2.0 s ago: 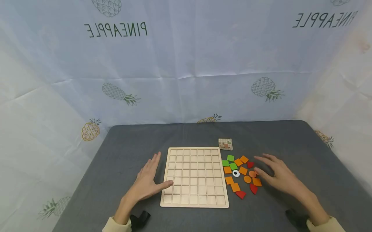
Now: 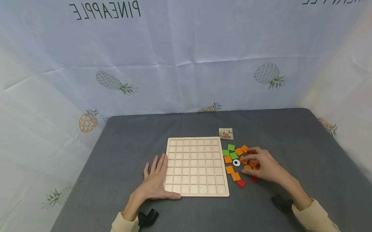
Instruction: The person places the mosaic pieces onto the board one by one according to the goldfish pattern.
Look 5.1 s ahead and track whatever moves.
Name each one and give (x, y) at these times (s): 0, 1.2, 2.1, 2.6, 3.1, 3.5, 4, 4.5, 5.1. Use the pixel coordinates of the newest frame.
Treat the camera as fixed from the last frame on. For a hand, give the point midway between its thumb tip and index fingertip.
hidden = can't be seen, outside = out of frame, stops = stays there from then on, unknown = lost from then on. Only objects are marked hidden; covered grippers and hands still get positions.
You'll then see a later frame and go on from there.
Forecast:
bright orange round tile: (248, 168) (247, 167) (237, 163) (218, 160) (193, 162) (176, 168) (175, 169) (175, 167) (175, 166)
right hand: (243, 170) (248, 172) (235, 167) (217, 165) (193, 166) (176, 172) (174, 172) (174, 170) (173, 168)

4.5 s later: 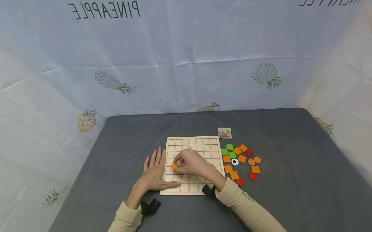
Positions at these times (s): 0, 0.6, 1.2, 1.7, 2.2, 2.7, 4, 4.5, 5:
right hand: (173, 170) (172, 168) (169, 169) (168, 170) (168, 170) (174, 169) (246, 161) (257, 160) (259, 164)

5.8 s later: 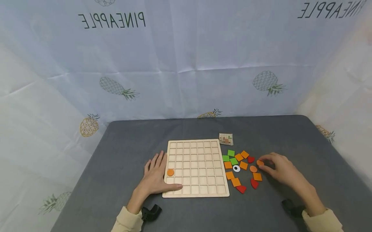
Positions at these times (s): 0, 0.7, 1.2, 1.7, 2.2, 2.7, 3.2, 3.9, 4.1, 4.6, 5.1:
salmon orange round tile: (260, 163) (244, 155) (219, 151) (199, 148) (183, 150) (172, 156) stops
right hand: (261, 167) (242, 159) (218, 154) (198, 151) (181, 153) (170, 158) stops

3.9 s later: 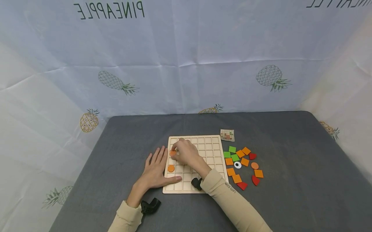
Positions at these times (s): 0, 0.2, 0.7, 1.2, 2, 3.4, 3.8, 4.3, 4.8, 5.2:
right hand: (171, 156) (171, 155) (171, 156) (171, 156) (178, 159) (243, 160) (250, 165) (255, 167) stops

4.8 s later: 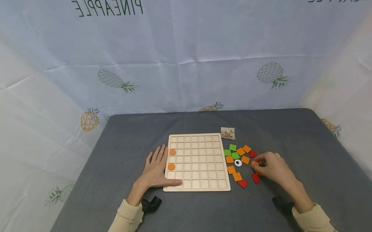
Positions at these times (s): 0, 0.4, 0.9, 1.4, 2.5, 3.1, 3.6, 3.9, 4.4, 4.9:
salmon orange round tile: (255, 164) (254, 162) (250, 161) (240, 159) (191, 166) (180, 171) (179, 173) stops
right hand: (255, 166) (254, 165) (249, 163) (238, 162) (189, 169) (178, 174) (176, 177) (175, 179) (176, 179) (180, 176)

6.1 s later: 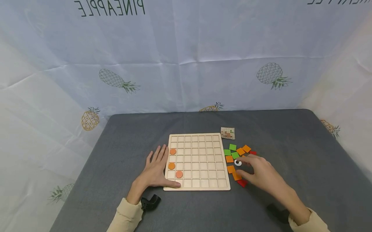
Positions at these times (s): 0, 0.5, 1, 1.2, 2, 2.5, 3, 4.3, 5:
red quarter-circle tile: hidden hidden (256, 177) (256, 178) (253, 175) (241, 169) (222, 166) (188, 170) (188, 171)
right hand: (237, 170) (252, 174) (254, 180) (255, 180) (252, 178) (238, 174) (219, 171) (187, 174) (186, 175)

